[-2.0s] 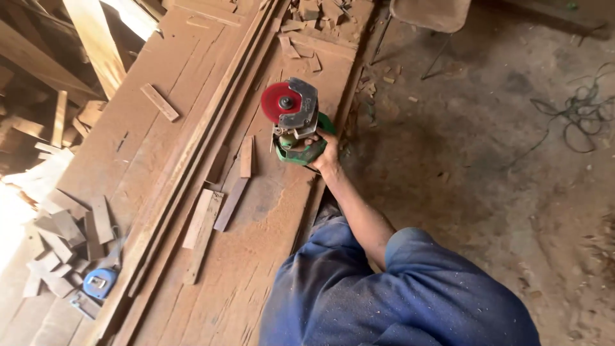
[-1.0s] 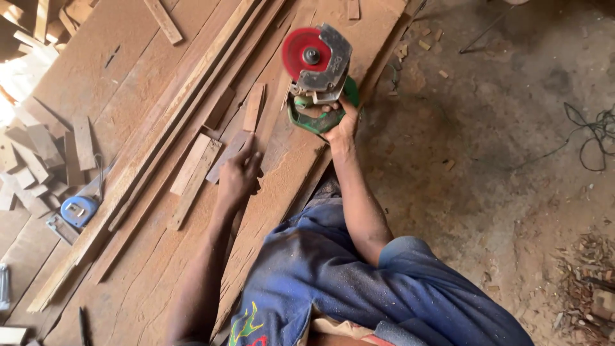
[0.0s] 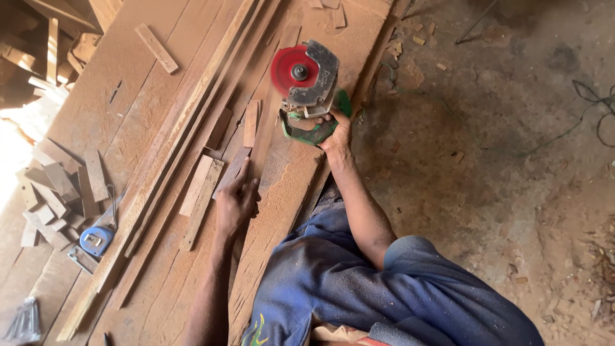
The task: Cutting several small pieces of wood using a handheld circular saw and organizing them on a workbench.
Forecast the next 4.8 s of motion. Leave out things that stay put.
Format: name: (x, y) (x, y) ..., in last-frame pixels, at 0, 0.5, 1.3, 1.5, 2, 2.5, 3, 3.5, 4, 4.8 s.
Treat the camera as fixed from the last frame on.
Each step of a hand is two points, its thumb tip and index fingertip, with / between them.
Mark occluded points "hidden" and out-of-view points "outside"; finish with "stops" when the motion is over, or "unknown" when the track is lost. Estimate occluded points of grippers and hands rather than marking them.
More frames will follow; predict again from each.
green circular saw with red blade: (311, 94) (309, 96) (326, 87) (336, 95) (312, 86) (272, 122) (267, 118) (261, 106) (333, 66) (326, 82)
long dark wooden strip: (256, 163) (257, 176) (231, 197) (218, 209) (171, 227) (155, 235) (157, 253) (169, 268) (109, 298) (268, 150)
left hand: (257, 181)/(248, 159) (257, 201)/(245, 181) (213, 240)/(215, 222) (192, 266)/(201, 250) (160, 251)/(171, 248) (160, 221)/(165, 209) (172, 218)/(178, 206) (181, 239)/(184, 223) (100, 280)/(118, 282) (264, 171)/(260, 154)
right hand: (331, 105)/(333, 107) (330, 107)/(332, 110) (347, 100)/(345, 101) (355, 108)/(353, 107) (336, 91)/(334, 89) (290, 111)/(285, 95) (280, 107)/(274, 86) (278, 95)/(272, 79) (356, 71)/(347, 69) (346, 95)/(345, 96)

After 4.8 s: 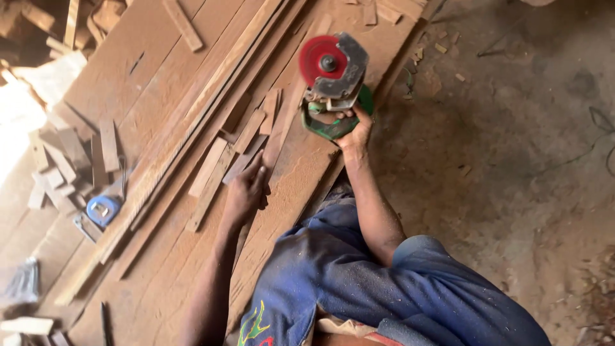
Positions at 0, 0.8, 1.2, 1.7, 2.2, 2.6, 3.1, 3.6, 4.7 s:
green circular saw with red blade: (336, 86) (331, 88) (329, 90) (326, 92) (325, 94) (331, 93) (331, 83) (274, 119) (267, 99)
long dark wooden strip: (272, 149) (272, 142) (269, 152) (268, 155) (263, 165) (256, 176) (196, 197) (150, 227) (156, 250)
left hand: (265, 170)/(263, 152) (267, 158)/(262, 138) (264, 172)/(259, 153) (259, 188)/(254, 169) (251, 203)/(245, 184) (242, 215)/(238, 197) (183, 213)/(192, 207) (151, 215)/(162, 207) (180, 225)/(186, 211)
right hand: (355, 102)/(353, 102) (349, 103)/(349, 105) (347, 106)/(348, 108) (346, 108)/(348, 110) (346, 110)/(347, 112) (350, 108)/(347, 108) (356, 93)/(353, 86) (295, 112)/(290, 94) (287, 88)/(284, 72)

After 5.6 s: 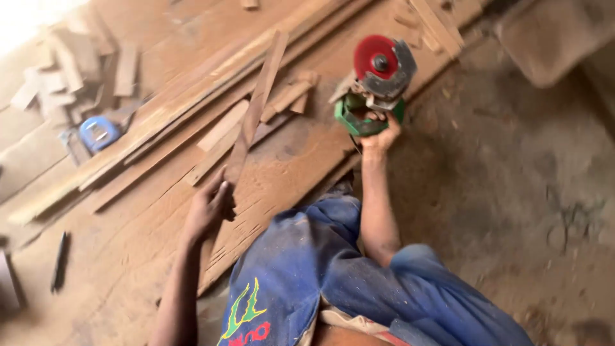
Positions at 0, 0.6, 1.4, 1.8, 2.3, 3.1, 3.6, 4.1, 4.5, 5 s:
green circular saw with red blade: (379, 86) (364, 88) (362, 88) (361, 89) (361, 94) (363, 91) (385, 94) (386, 89) (338, 93) (304, 105)
long dark wooden strip: (238, 159) (303, 119) (300, 119) (294, 130) (288, 140) (278, 148) (237, 147) (218, 139) (148, 158) (146, 167)
left hand: (226, 184)/(227, 168) (292, 135)/(293, 116) (289, 137)/(290, 116) (282, 151)/(283, 127) (275, 167)/(273, 143) (257, 182)/(256, 159) (201, 197)/(210, 188) (179, 200)/(189, 208) (150, 154)/(158, 159) (167, 151)/(172, 141)
right hand: (390, 109)/(389, 103) (376, 109)/(375, 113) (373, 110)/(373, 111) (373, 112)/(373, 114) (374, 115)/(375, 115) (376, 112)/(375, 112) (395, 117)/(394, 116) (398, 112)/(398, 113) (372, 99)/(373, 88) (327, 103)/(328, 89)

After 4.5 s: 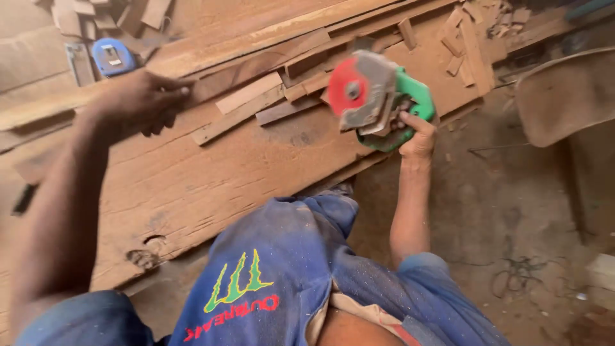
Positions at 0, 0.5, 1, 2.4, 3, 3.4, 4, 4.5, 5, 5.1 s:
green circular saw with red blade: (378, 99) (347, 98) (349, 96) (378, 112) (378, 123) (379, 123) (377, 122) (372, 120) stops
long dark wooden strip: (183, 98) (178, 107) (172, 115) (229, 128) (335, 124) (350, 115) (343, 121) (337, 128) (326, 133) (324, 133)
left hand: (188, 94)/(190, 103) (207, 97)/(211, 90) (215, 105)/(219, 99) (212, 172)/(220, 167) (318, 128)/(319, 129) (345, 115)/(338, 115) (330, 130)/(327, 118) (318, 141)/(319, 128) (302, 152)/(303, 137) (300, 154)/(299, 138)
right hand: (408, 114)/(412, 104) (370, 104)/(375, 91) (370, 99)/(376, 87) (385, 137)/(381, 140) (390, 145)/(385, 143) (389, 143)/(385, 144) (385, 143)/(382, 146) stops

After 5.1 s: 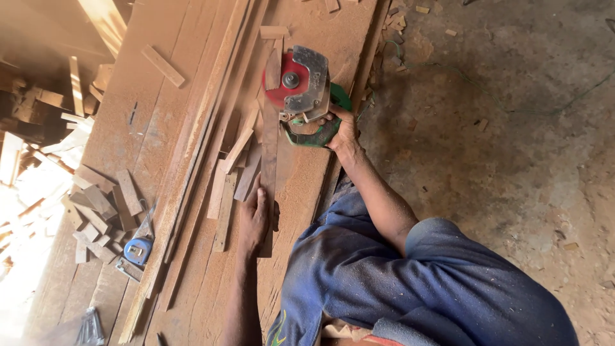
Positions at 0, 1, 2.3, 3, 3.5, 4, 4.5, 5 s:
green circular saw with red blade: (305, 97) (321, 76) (250, 140) (250, 114) (319, 24) (306, 34) (299, 33) (298, 11)
long dark wooden strip: (269, 154) (227, 178) (199, 216) (213, 215) (202, 213) (189, 224) (193, 243) (228, 274)
left hand: (262, 188)/(261, 173) (213, 232)/(225, 240) (191, 215)/(203, 213) (214, 235)/(215, 220) (225, 241)/(212, 228) (202, 246)/(216, 223) (216, 249)/(223, 240) (233, 284)/(239, 281)
right hand: (331, 102)/(331, 105) (348, 80)/(343, 78) (259, 127)/(253, 114) (265, 97)/(259, 87) (346, 12)/(339, 16) (337, 19)/(331, 27) (328, 22)/(323, 27) outside/(325, 8)

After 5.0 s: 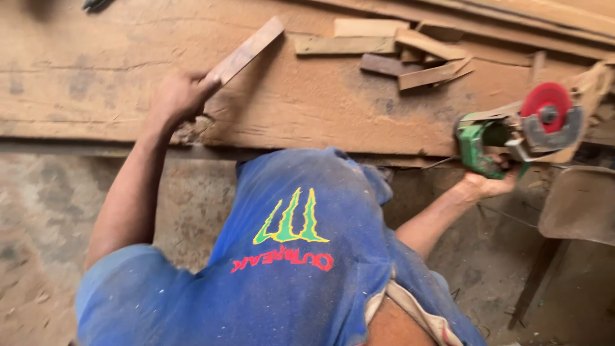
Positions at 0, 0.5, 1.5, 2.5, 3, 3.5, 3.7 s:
green circular saw with red blade: (519, 132) (519, 142) (468, 152) (444, 154) (434, 150) stops
long dark wooden strip: (229, 65) (234, 77) (200, 101) (444, 133) (478, 132) (473, 133) (472, 132)
left hand: (221, 80)/(217, 82) (198, 100)/(226, 80) (181, 127)/(180, 149) (446, 117)/(424, 129) (485, 113)/(436, 137) (482, 119)/(458, 119) (474, 118)/(452, 120)
right hand: (527, 163)/(519, 159) (517, 168)/(508, 169) (468, 179)/(474, 167) (435, 177)/(436, 174) (426, 174)/(422, 174) stops

